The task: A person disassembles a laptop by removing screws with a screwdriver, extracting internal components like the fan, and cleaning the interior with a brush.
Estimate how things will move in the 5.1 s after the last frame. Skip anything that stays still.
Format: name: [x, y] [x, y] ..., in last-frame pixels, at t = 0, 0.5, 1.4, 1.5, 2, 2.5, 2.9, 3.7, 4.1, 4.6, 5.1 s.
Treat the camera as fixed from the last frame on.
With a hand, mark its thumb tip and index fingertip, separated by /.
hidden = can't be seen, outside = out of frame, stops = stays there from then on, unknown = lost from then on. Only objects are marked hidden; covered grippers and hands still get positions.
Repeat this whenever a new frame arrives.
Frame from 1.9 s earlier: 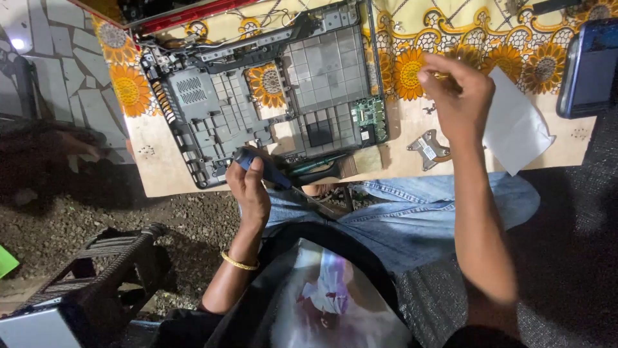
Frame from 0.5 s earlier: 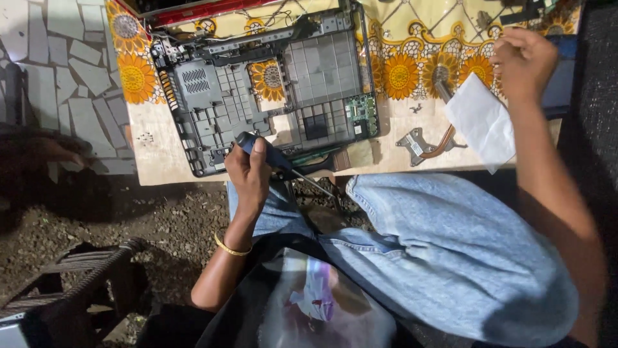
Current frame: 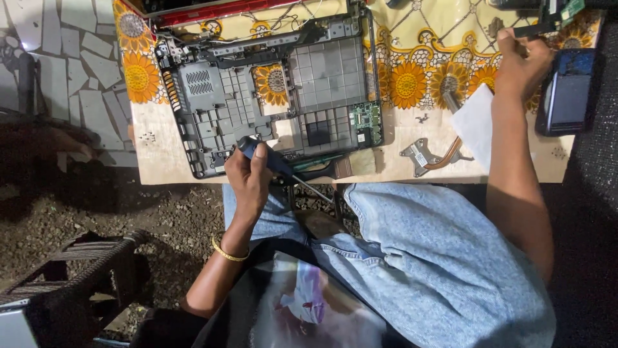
blue-handled screwdriver: [282, 168] [283, 168] [282, 168] [282, 168] [281, 169] [281, 168] [282, 169] [278, 169] [277, 166] [275, 160] [270, 144]
tiny screw: hidden hidden hidden hidden hidden hidden hidden [399, 115] [360, 129] [357, 139] [351, 145]
left hand: [260, 146]/[264, 163] [261, 147]/[265, 164] [262, 148]/[266, 162] [261, 148]/[266, 162] [262, 149]/[267, 162] [262, 149]/[266, 165] [261, 149]/[266, 163] [254, 146]/[270, 156] [250, 144]/[267, 153] [236, 144]/[253, 147] [227, 143]/[246, 137]
right hand: [503, 30]/[508, 45] [507, 33]/[506, 41] [501, 33]/[503, 30] [498, 32]/[503, 25] [495, 33]/[504, 34] [510, 33]/[528, 36] [505, 33]/[505, 36] [399, 119]/[407, 107] [360, 131]/[364, 120] [360, 140]/[359, 133] [355, 148]/[359, 140]

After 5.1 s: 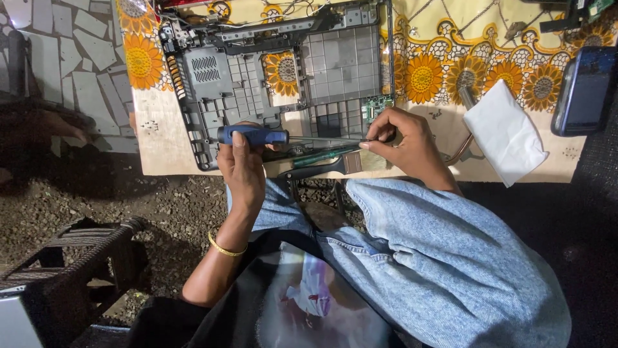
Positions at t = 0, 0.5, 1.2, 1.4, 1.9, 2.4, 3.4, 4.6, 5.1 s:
blue-handled screwdriver: [278, 137] [279, 138] [282, 138] [284, 140] [285, 144] [283, 139] [338, 125] [395, 112] [396, 114]
tiny screw: [362, 141] [363, 143] [363, 142] [363, 144] [366, 147] [370, 140] [401, 130] hidden hidden
left hand: [234, 135]/[253, 130] [237, 135]/[259, 129] [240, 137]/[257, 129] [247, 139]/[261, 131] [248, 141]/[257, 130] [244, 136]/[258, 126] [325, 135]/[320, 109] [413, 127]/[400, 102] [414, 129]/[400, 104]
right hand: [366, 144]/[370, 136] [366, 145]/[370, 138] [367, 144]/[374, 138] [369, 146]/[374, 140] [368, 149]/[371, 142] [379, 144]/[378, 127] [387, 131]/[403, 110] stops

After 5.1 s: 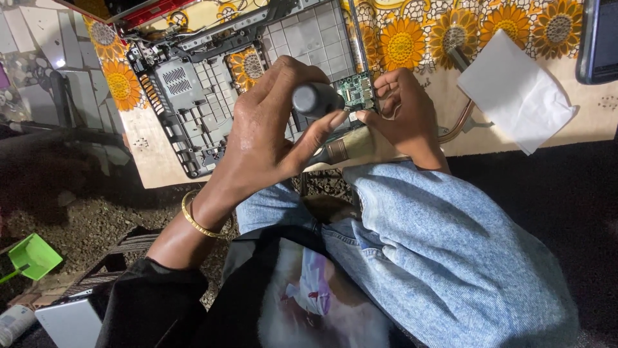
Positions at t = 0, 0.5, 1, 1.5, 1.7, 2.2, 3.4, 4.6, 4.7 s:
blue-handled screwdriver: [319, 100] [348, 94] [364, 121] [366, 91] [372, 81] [389, 88] [389, 63] [395, 46] [396, 55]
left hand: [339, 114]/[323, 88] [354, 108]/[358, 55] [375, 140]/[399, 95] [351, 107]/[396, 52] [384, 115]/[407, 76] [366, 103]/[401, 52] [417, 103]/[428, 61] [411, 99]/[428, 37] [396, 95]/[424, 46]
right hand: [360, 113]/[379, 87] [357, 110]/[378, 91] [375, 94]/[385, 88] [386, 82]/[390, 85] [387, 81]/[396, 80] [369, 114]/[373, 56] [368, 79]/[387, 73] [393, 63]/[411, 77] [357, 93]/[360, 39]

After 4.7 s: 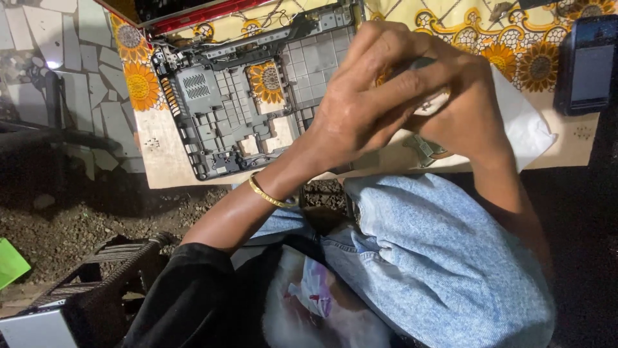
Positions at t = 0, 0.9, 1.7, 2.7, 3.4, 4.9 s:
blue-handled screwdriver: [420, 68] [444, 78] [339, 67] [292, 130] stops
left hand: [424, 99]/[451, 60] [467, 113]/[446, 66] [328, 54]/[298, 18] [260, 110]/[252, 98] stops
right hand: [377, 102]/[385, 55] [411, 97]/[423, 93] [361, 126]/[368, 116] [434, 44]/[413, 78] [498, 45]/[513, 24] [477, 27]/[482, 30]

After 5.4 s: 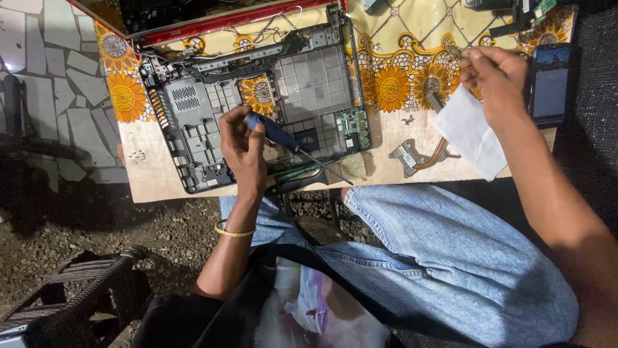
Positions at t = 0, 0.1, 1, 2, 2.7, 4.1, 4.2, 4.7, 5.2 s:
blue-handled screwdriver: [291, 144] [291, 144] [290, 144] [289, 142] [285, 118] stops
left hand: [258, 124]/[248, 112] [258, 123]/[248, 111] [259, 124]/[249, 112] [254, 123]/[245, 110] [244, 120]/[232, 109] [242, 120]/[231, 109] [242, 120]/[231, 109] [248, 121]/[233, 109] [248, 120]/[232, 109]
right hand: [469, 56]/[465, 50] [465, 59]/[458, 53] [479, 55]/[478, 50] [472, 51]/[465, 57] [374, 114]/[375, 126] [372, 118]/[371, 129] [372, 118]/[372, 129] [374, 112]/[374, 122] [375, 108]/[373, 118]

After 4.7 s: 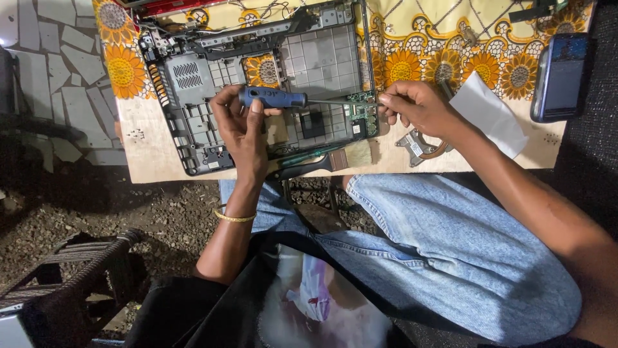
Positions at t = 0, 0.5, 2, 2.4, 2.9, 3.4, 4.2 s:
right hand: [383, 97]/[383, 108] [385, 93]/[382, 104] [386, 98]/[379, 96] stops

